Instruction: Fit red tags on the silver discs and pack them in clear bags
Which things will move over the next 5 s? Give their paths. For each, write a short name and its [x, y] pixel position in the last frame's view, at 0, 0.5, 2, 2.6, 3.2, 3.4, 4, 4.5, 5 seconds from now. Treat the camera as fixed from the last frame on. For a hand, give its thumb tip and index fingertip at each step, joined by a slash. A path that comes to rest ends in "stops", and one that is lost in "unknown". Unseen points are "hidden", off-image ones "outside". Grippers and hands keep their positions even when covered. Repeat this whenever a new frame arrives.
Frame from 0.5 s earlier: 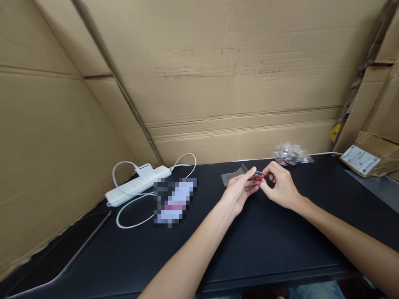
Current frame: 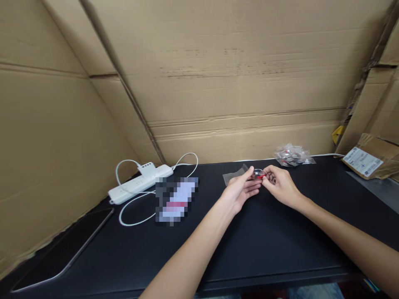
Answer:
silver disc with red tag: [259, 174] [264, 168] [258, 181] [258, 184] [260, 181] [258, 182] [259, 183] [263, 187] [265, 188]
small clear plastic bag: [234, 175] [242, 175] [254, 189] [256, 193] [259, 186] [258, 181] [258, 179] [263, 183] [265, 185]
left hand: [254, 166]/[258, 176] [244, 180]/[237, 169] [263, 186]/[264, 181] [263, 190]/[264, 184] [265, 183]/[260, 179] [261, 176]/[255, 175] [257, 170]/[255, 172] [257, 171]/[257, 167] [254, 171]/[258, 173]
right hand: [265, 179]/[263, 179] [267, 172]/[269, 174] [263, 184]/[262, 185] [262, 188]/[262, 186] [263, 179]/[263, 180] [267, 168]/[267, 168] [265, 172]/[265, 173] [267, 170]/[266, 166] [270, 170]/[268, 171]

